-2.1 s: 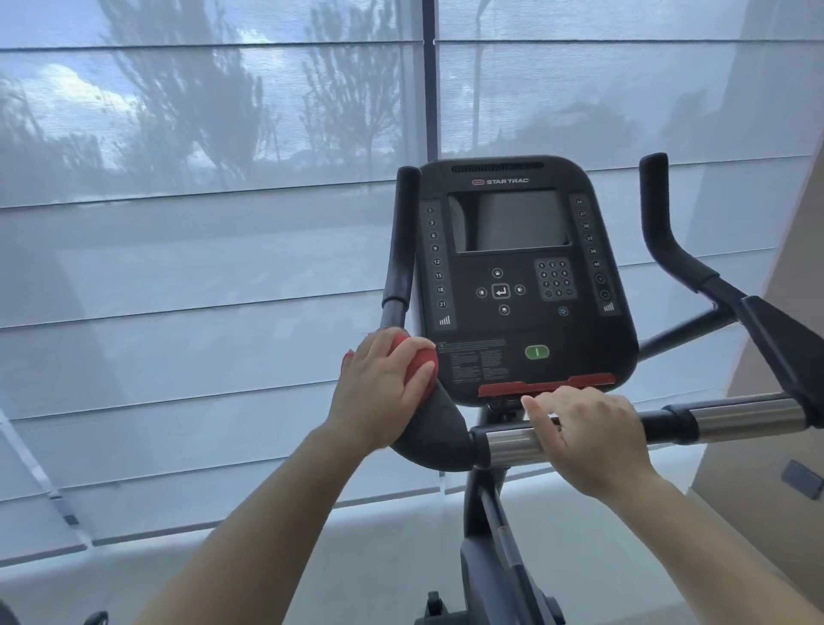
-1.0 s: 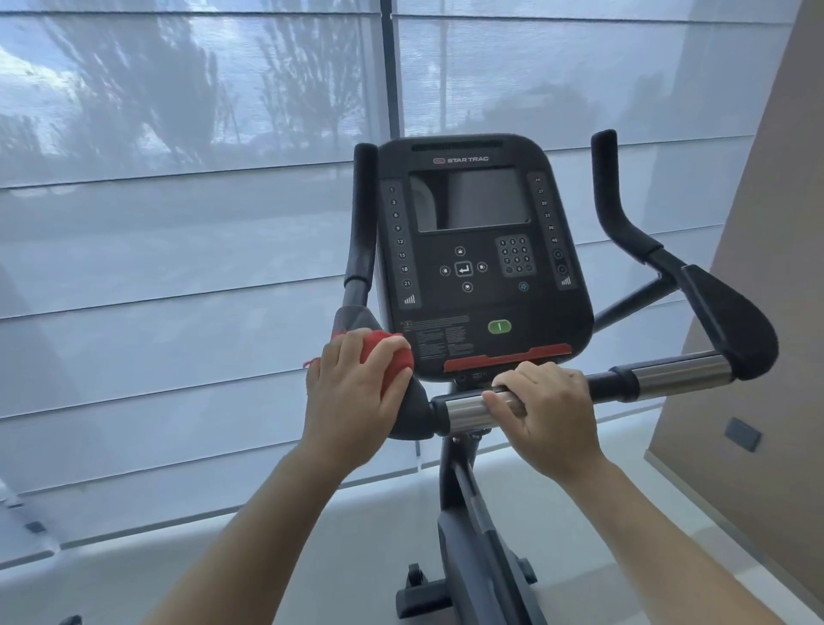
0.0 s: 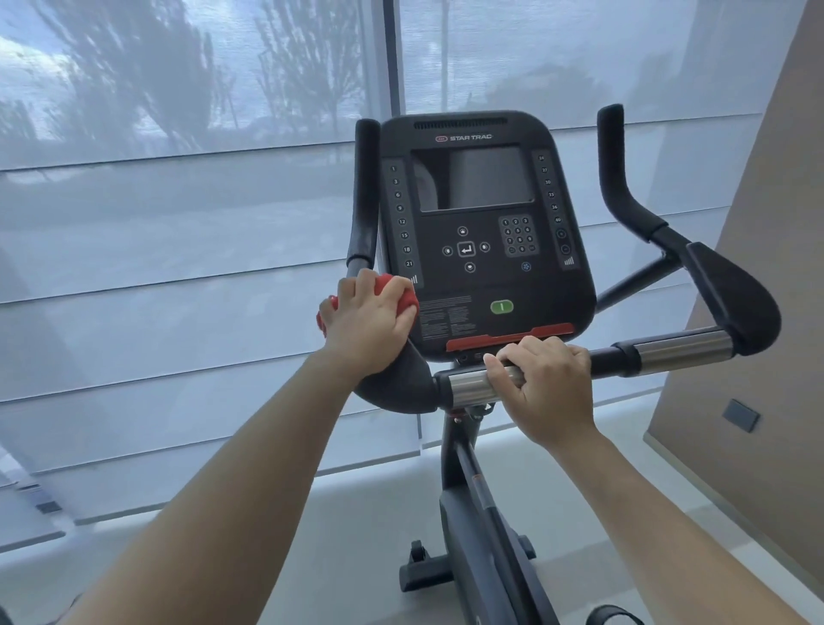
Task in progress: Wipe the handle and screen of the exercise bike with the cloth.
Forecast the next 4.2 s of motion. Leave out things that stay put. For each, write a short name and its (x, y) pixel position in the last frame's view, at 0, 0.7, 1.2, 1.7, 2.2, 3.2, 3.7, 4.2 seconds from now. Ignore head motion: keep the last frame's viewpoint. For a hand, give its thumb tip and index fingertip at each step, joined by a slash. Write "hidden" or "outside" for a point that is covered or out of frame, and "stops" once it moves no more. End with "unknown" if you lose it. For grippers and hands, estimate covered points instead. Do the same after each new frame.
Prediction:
red cloth with strings: (386, 292) (386, 295) (373, 307) (385, 326) (382, 341) (340, 307) (366, 285) (340, 278)
left hand: (410, 299)/(409, 285) (393, 303)/(402, 276) (389, 308)/(381, 272) (392, 329)/(394, 298) (390, 360)/(390, 290) (247, 335)/(270, 293) (330, 260)/(353, 239) (359, 245)/(389, 245)
right hand: (492, 353)/(501, 370) (492, 352)/(501, 370) (491, 353)/(499, 371) (493, 354)/(500, 374) (477, 339)/(463, 337) (328, 308)/(355, 292) (360, 279)/(367, 265) (326, 261)/(355, 268)

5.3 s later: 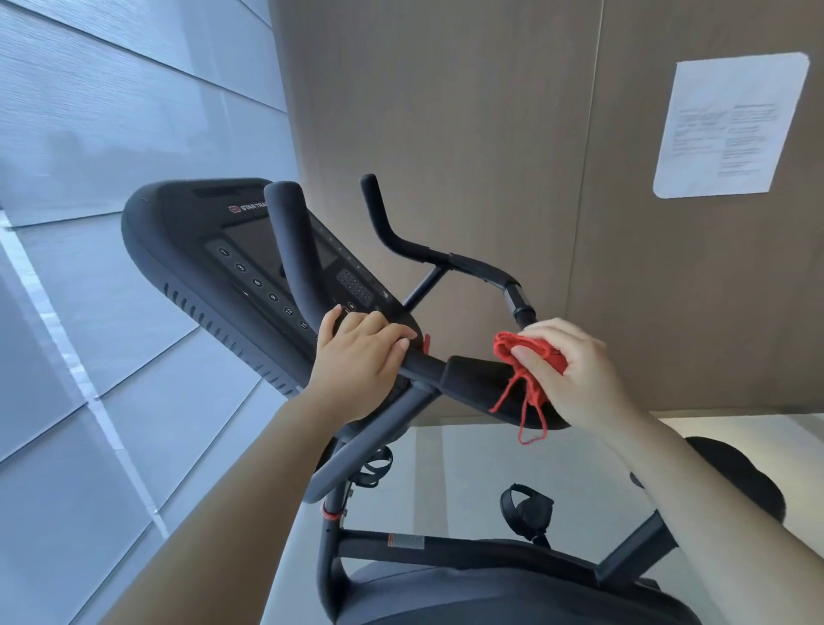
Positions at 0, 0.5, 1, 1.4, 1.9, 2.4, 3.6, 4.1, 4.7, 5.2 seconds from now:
red cloth with strings: (529, 360) (464, 391) (510, 398) (521, 406) (571, 397) (599, 380) (428, 341) (379, 295) (311, 299) (291, 202)
left hand: (397, 331)/(413, 332) (395, 334)/(414, 333) (428, 323)/(430, 345) (440, 345)/(429, 354) (424, 340)/(425, 356) (421, 341)/(427, 363) (343, 360)/(363, 323) (284, 332)/(295, 315) (231, 254)/(243, 256) (238, 257)/(257, 250)
right hand: (515, 347)/(512, 345) (459, 413)/(450, 377) (502, 401)/(502, 364) (521, 427)/(517, 393) (578, 403)/(557, 369) (602, 380)/(585, 354) (423, 321)/(423, 319) (372, 281)/(370, 266) (302, 294)/(320, 268) (276, 187)/(300, 153)

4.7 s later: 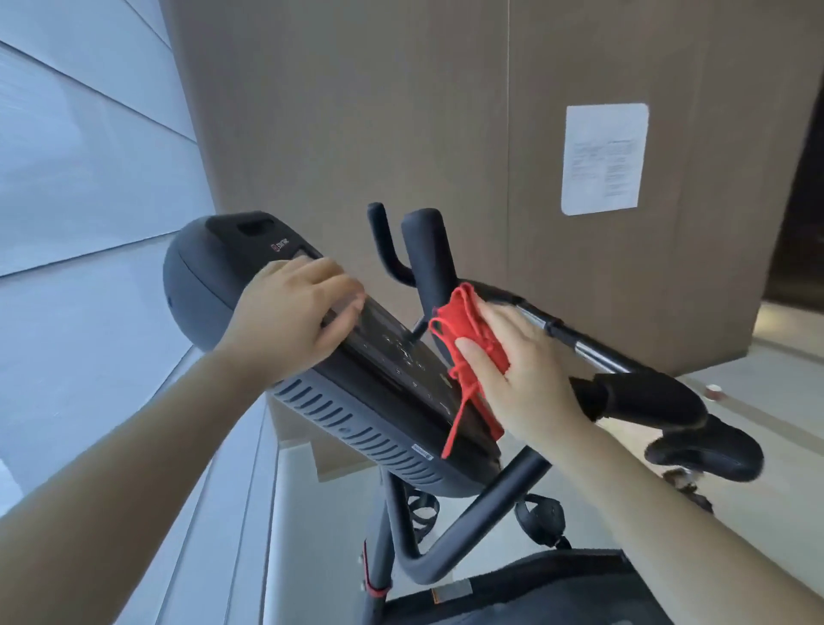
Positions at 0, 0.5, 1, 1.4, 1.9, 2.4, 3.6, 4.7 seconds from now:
red cloth with strings: (467, 338) (452, 230) (465, 263) (452, 324) (481, 359) (470, 355) (500, 359) (584, 376)
left hand: (357, 298)/(355, 299) (342, 301)/(357, 291) (364, 304)/(369, 265) (363, 307)/(366, 274) (362, 304)/(356, 300) (361, 306)/(348, 307) (361, 305)/(357, 307) (617, 383)/(564, 337)
right hand: (465, 333)/(464, 302) (447, 214)/(458, 176) (462, 253)/(470, 211) (448, 328)/(458, 275) (473, 372)/(481, 328) (470, 376)/(475, 322) (501, 366)/(505, 338) (624, 399)/(579, 312)

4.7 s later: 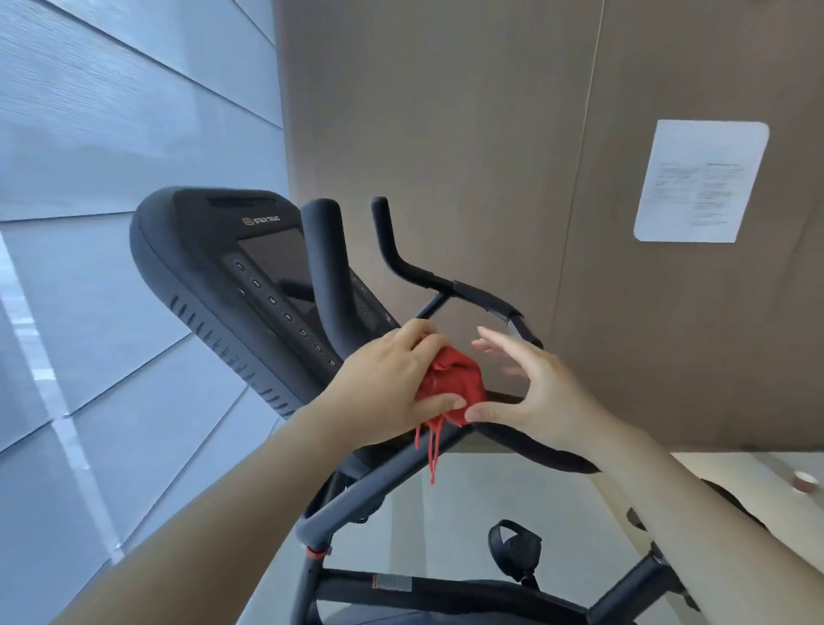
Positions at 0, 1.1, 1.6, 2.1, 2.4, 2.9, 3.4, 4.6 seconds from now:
red cloth with strings: (449, 384) (295, 258) (300, 268) (304, 274) (307, 273) (309, 293) (319, 318) (430, 373)
left hand: (467, 396)/(451, 344) (295, 205)/(306, 186) (277, 237)/(298, 211) (304, 260)/(279, 225) (306, 263)/(298, 226) (316, 302)/(300, 252) (321, 316)/(303, 274) (472, 393)/(488, 362)
right hand: (462, 411)/(473, 323) (326, 220)/(318, 187) (336, 210)/(326, 192) (326, 206)/(324, 189) (325, 202)/(321, 188) (324, 195)/(317, 188) (351, 207)/(341, 198) (552, 382)/(512, 367)

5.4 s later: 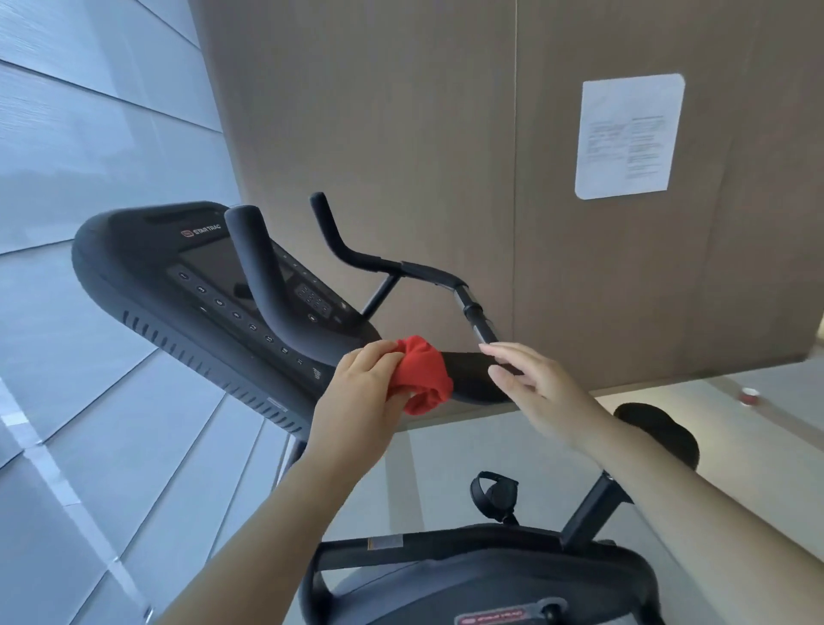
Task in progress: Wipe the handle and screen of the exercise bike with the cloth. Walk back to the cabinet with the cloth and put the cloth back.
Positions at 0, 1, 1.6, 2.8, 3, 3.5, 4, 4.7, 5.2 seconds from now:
red cloth with strings: (418, 374) outside outside outside outside outside outside hidden hidden
left hand: (408, 384)/(409, 356) outside outside outside outside outside outside unknown
right hand: (492, 365)/(476, 342) outside outside outside outside outside outside unknown

